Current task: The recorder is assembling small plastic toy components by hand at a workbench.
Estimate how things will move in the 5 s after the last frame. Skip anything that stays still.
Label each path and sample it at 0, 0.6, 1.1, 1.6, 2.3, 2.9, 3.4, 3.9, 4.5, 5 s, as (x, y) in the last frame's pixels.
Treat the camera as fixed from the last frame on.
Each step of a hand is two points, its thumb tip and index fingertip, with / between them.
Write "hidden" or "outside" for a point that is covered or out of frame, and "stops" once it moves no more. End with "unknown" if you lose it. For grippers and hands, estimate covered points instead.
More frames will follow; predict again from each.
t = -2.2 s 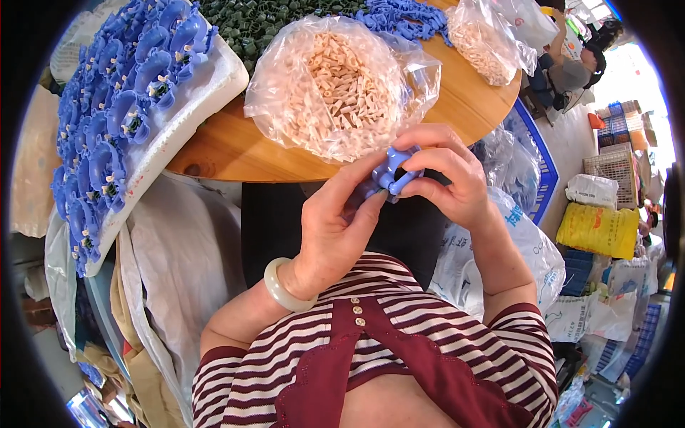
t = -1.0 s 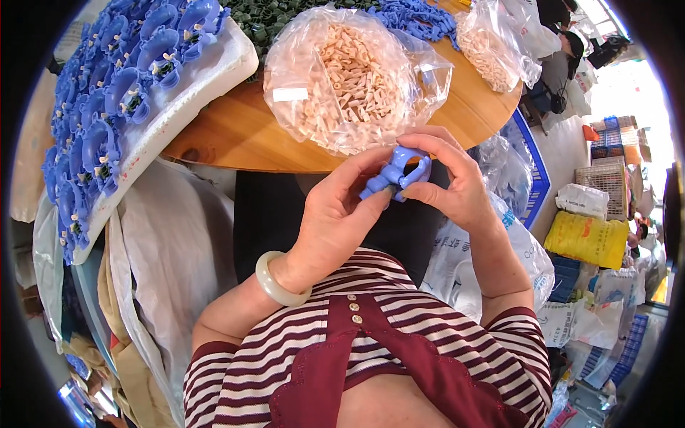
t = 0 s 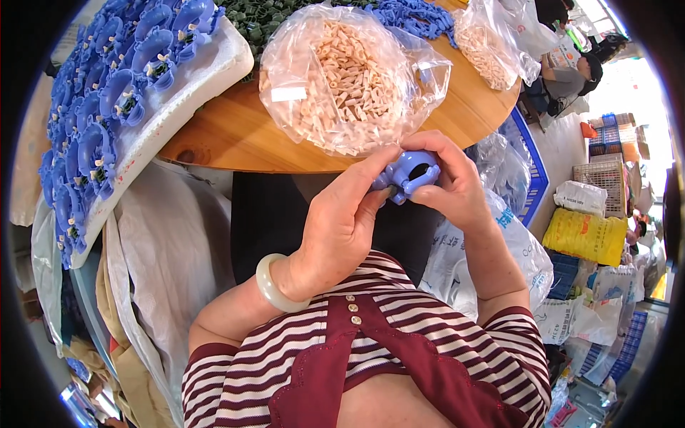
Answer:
blue toy shell with green insert: (407, 174) (393, 164) (376, 154) (383, 157) (381, 145) (382, 149) (385, 151) (385, 150) (380, 149) (354, 139)
small blue toy arm: hidden hidden hidden (448, 86) (434, 172) (393, 187) (391, 185) (399, 178) (396, 170) (372, 160)
left hand: (373, 191)/(393, 152) (361, 181)/(364, 142) (342, 168)/(349, 140) (346, 165)/(356, 139) (344, 160)/(351, 130) (346, 174)/(347, 136) (351, 183)/(350, 138) (354, 180)/(351, 137) (350, 173)/(345, 135) (320, 160)/(319, 123)
right hand: (408, 195)/(406, 148) (431, 148)/(423, 114) (424, 50)/(426, 42) (452, 85)/(453, 73) (444, 174)/(451, 151) (404, 191)/(410, 175) (399, 188)/(409, 173) (383, 189)/(430, 121) (381, 185)/(412, 114) (425, 165)/(420, 105)

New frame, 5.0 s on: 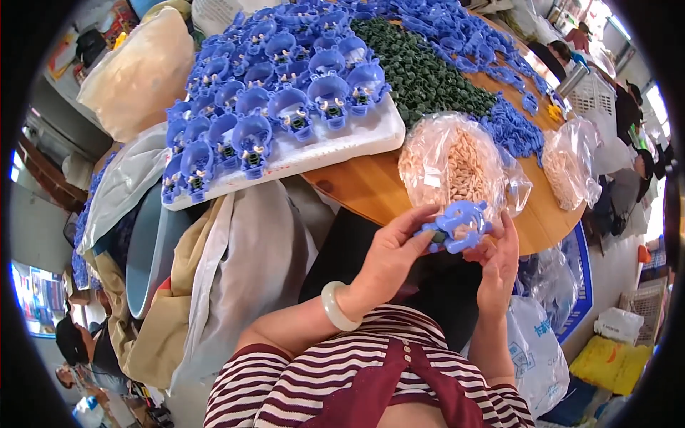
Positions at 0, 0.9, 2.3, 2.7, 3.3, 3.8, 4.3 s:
blue toy shell with green insert: (457, 226) (200, 76) hidden hidden hidden hidden hidden
blue ring-shaped toy shell: hidden hidden (477, 59) (467, 63) (438, 69) (389, 134) (431, 149)
left hand: (431, 233)/(437, 206) (175, 89)/(182, 78) (293, 27)/(294, 20) (326, 52)/(333, 51) (415, 31)/(436, 51) (351, 87)/(398, 99) (394, 112)/(435, 133)
right hand: (497, 257)/(504, 214) (495, 219)/(494, 207) (530, 182)/(524, 177) (481, 81)/(479, 71) (460, 98)/(451, 77) (455, 114)/(454, 106) (485, 108)/(481, 99)

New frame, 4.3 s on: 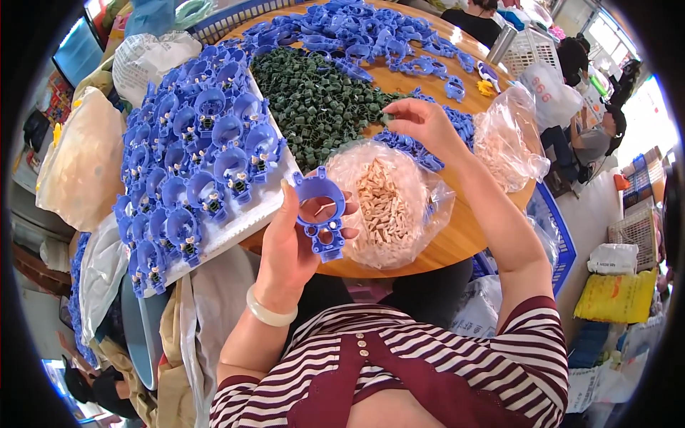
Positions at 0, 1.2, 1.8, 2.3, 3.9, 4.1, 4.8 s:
blue ring-shaped toy shell: (321, 213) (354, 239) (358, 233) (366, 243) (353, 204) (362, 193) (405, 226)
small dark green plastic insert: (386, 119) (360, 258) (363, 251) (369, 261) (353, 232) (359, 221) (397, 249)
left hand: (281, 185)/(330, 185) (319, 212)/(364, 211) (328, 213)/(363, 208) (335, 218)/(373, 218) (302, 180)/(356, 178) (324, 169)/(375, 173) (364, 203)/(407, 205)
right hand: (391, 125)/(387, 114) (370, 266)/(373, 256) (376, 270)/(371, 260) (377, 274)/(375, 264) (402, 234)/(399, 220) (408, 221)/(404, 213) (447, 223)/(439, 215)

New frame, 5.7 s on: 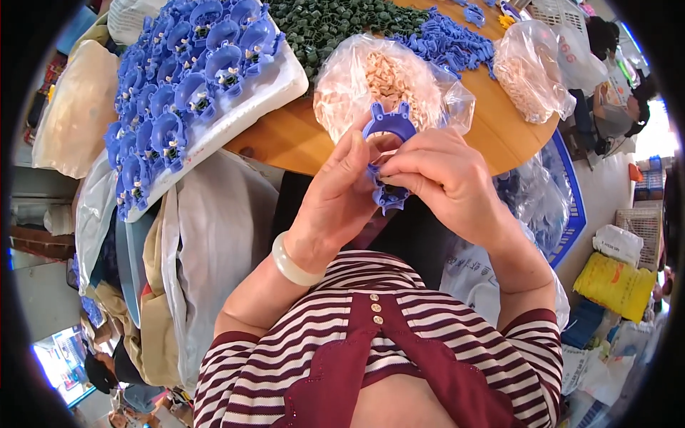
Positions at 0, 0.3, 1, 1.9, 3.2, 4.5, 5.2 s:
blue ring-shaped toy shell: (387, 153) (349, 172) (333, 218) (349, 198) (381, 175) (382, 171) (382, 162)
small dark green plastic insert: (391, 190) (354, 211) (337, 252) (348, 228) (374, 207) (374, 200) hidden
small beige plastic peg: (383, 178) (342, 196) (327, 239) (338, 215) (370, 194) (373, 181) (375, 180)
left hand: (355, 136)/(380, 114) (314, 162)/(350, 129) (292, 209)/(339, 178) (317, 179)/(358, 167) (354, 152)/(393, 155) (362, 153)/(393, 140) (361, 146)/(387, 130)
right hand: (395, 180)/(394, 171) (355, 197)/(357, 189) (341, 240)/(340, 234) (365, 227)/(352, 220) (392, 210)/(382, 195) (393, 202)/(380, 190) (382, 193)/(386, 176)

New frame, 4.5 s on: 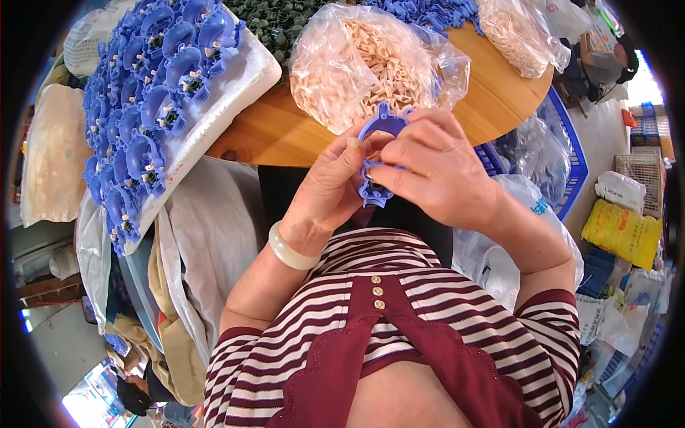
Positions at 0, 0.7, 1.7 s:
blue ring-shaped toy shell: (379, 153) (377, 143) (372, 138)
left hand: (354, 138)/(385, 115) (351, 131)/(377, 106) (349, 157)/(362, 96)
right hand: (397, 185)/(380, 174) (382, 177)/(385, 159) (381, 168)/(378, 162)

